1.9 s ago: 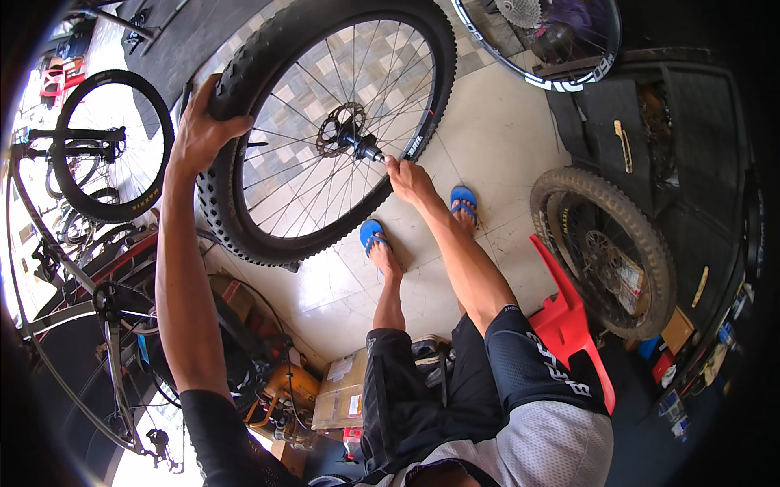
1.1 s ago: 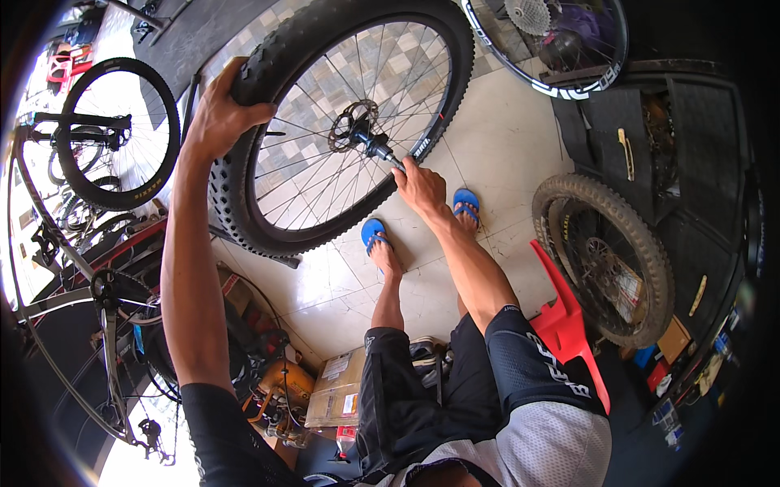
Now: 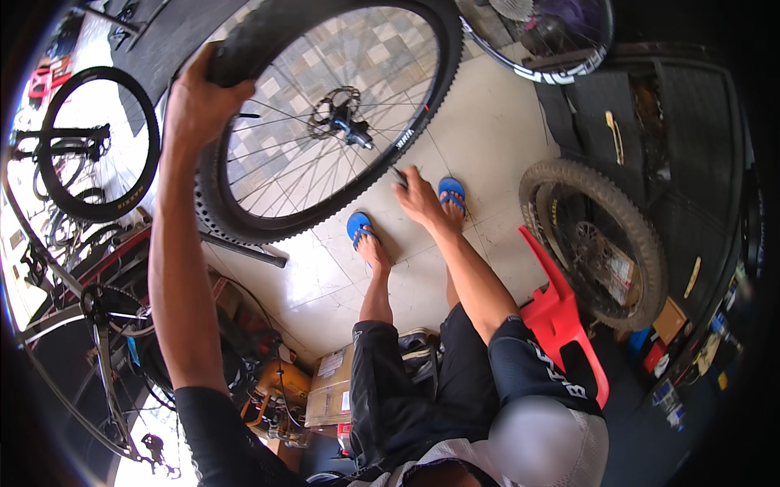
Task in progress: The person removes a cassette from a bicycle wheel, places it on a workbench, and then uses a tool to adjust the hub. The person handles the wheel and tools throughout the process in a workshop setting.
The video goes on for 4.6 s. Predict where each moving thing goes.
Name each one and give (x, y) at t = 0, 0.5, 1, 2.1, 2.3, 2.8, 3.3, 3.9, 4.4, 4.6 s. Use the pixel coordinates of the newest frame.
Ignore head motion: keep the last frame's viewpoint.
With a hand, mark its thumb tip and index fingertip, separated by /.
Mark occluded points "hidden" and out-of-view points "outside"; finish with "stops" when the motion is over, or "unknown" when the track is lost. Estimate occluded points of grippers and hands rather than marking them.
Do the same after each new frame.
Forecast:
black bicycle wheel with knobby tire: (334, 117) (318, 115) (321, 109) (336, 108) (335, 108) (334, 107) (332, 106) (325, 108) (307, 110) (306, 104)
small black and silver hub tool: (400, 177) (364, 150) (357, 139) (374, 144) (376, 144) (375, 143) (375, 143) (370, 145) (362, 137) (353, 140)
round metal disc brake rotor: (335, 113) (320, 110) (325, 106) (338, 105) (337, 104) (336, 104) (335, 104) (329, 107) (309, 110) (307, 105)
left hand: (244, 85)/(215, 48) (207, 79)/(191, 62) (213, 69)/(191, 45) (250, 58)/(225, 22) (248, 57)/(216, 19) (249, 57)/(221, 20) (248, 59)/(221, 23) (240, 65)/(210, 28) (242, 70)/(214, 52) (232, 73)/(202, 64)
right hand: (395, 183)/(402, 175) (365, 154)/(376, 155) (362, 142)/(371, 153) (372, 145)/(385, 147) (370, 149)/(386, 145) (373, 149)/(385, 151) (375, 153)/(384, 152) (372, 158)/(378, 144) (356, 140)/(371, 147) (351, 140)/(363, 152)

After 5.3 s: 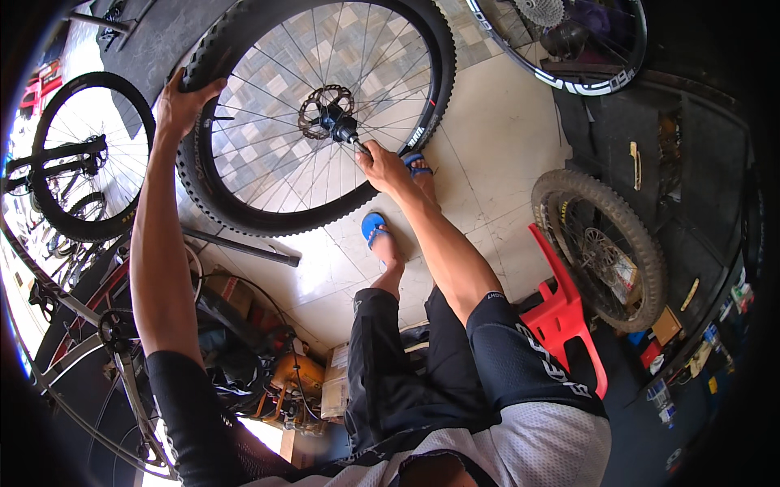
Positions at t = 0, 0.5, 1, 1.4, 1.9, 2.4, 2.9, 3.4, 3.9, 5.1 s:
black bicycle wheel with knobby tire: (323, 114) (341, 159) (372, 211) (360, 206) (352, 205) (347, 203) (350, 204) (345, 200) (349, 204) (367, 1)
small black and silver hub tool: (361, 147) (419, 143) (397, 166) (375, 160) (374, 154) (375, 157) (374, 157) (385, 152) hidden (395, 157)
round metal disc brake rotor: (325, 112) (346, 147) (361, 204) (365, 203) (373, 205) (366, 202) (367, 204) (359, 202) (365, 202) (325, 19)
left hand: (223, 84)/(187, 71) (257, 127)/(202, 140) (265, 268)/(239, 271) (343, 198)/(331, 167) (376, 176)/(372, 157) (380, 170)/(371, 164) (378, 174)/(374, 165) (383, 170)/(382, 157) (250, 244)/(243, 246) outside
right hand: (358, 153)/(367, 151) (417, 144)/(425, 134) (390, 170)/(397, 159) (372, 159)/(372, 149) (374, 158)/(378, 146) (372, 153)/(391, 159) (368, 153)/(390, 161) (383, 146)/(395, 165) (376, 169)/(379, 170) (392, 155)/(402, 155)

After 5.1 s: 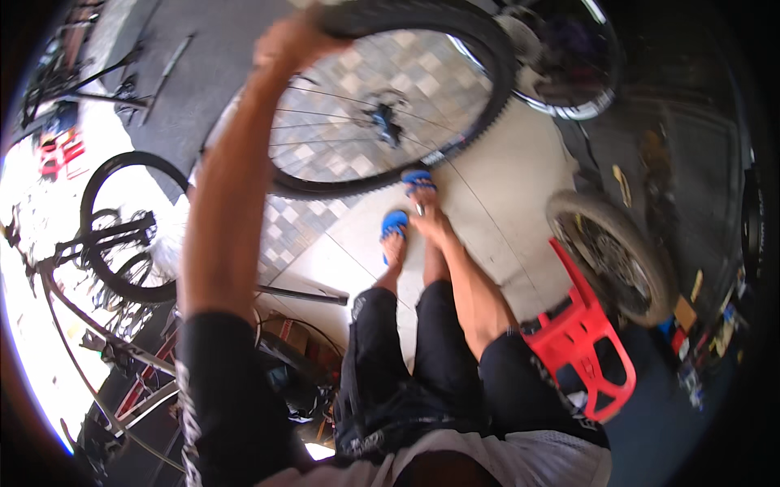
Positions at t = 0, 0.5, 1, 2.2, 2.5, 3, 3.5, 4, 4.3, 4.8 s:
black bicycle wheel with knobby tire: (372, 107) (399, 126) (434, 214) (481, 237) (481, 238) (478, 225) (503, 243) (522, 233) (522, 242) (518, 210)
small black and silver hub tool: (419, 209) (520, 259) (534, 270) hidden hidden (580, 270) hidden hidden hidden hidden
round metal disc brake rotor: (384, 107) (384, 107) (384, 107) (384, 107) (329, 65) outside hidden hidden hidden hidden
left hand: (349, 52)/(321, 28) (396, 72)/(366, 37) (438, 264)/(435, 209) (349, 133)/(340, 107) (352, 123)/(346, 98) (398, 153)/(383, 114) unknown
right hand: (416, 209)/(425, 206) (507, 256)/(514, 268) (518, 267)/(522, 279) (619, 268)/(635, 278) (611, 269)/(627, 282) (565, 250)/(583, 265) (548, 205)/(569, 221) (557, 190)/(575, 204) (556, 190)/(574, 201) (560, 148)/(564, 156)

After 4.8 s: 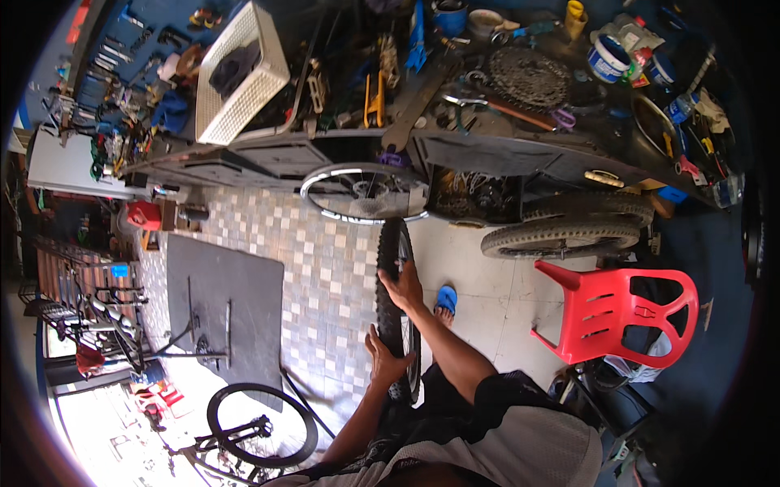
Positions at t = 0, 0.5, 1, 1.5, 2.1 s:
black bicycle wheel with knobby tire: (396, 312) (365, 320) (363, 332) (375, 342) (409, 333)
left hand: (409, 356)/(370, 326) (356, 348)/(327, 335) (358, 352)/(329, 338) (377, 351)/(347, 333) (402, 345)/(375, 327)
right hand: (383, 273)/(401, 265) (468, 106)/(480, 89) (479, 212)/(493, 188) (507, 406)/(517, 400) (528, 352)/(533, 338)

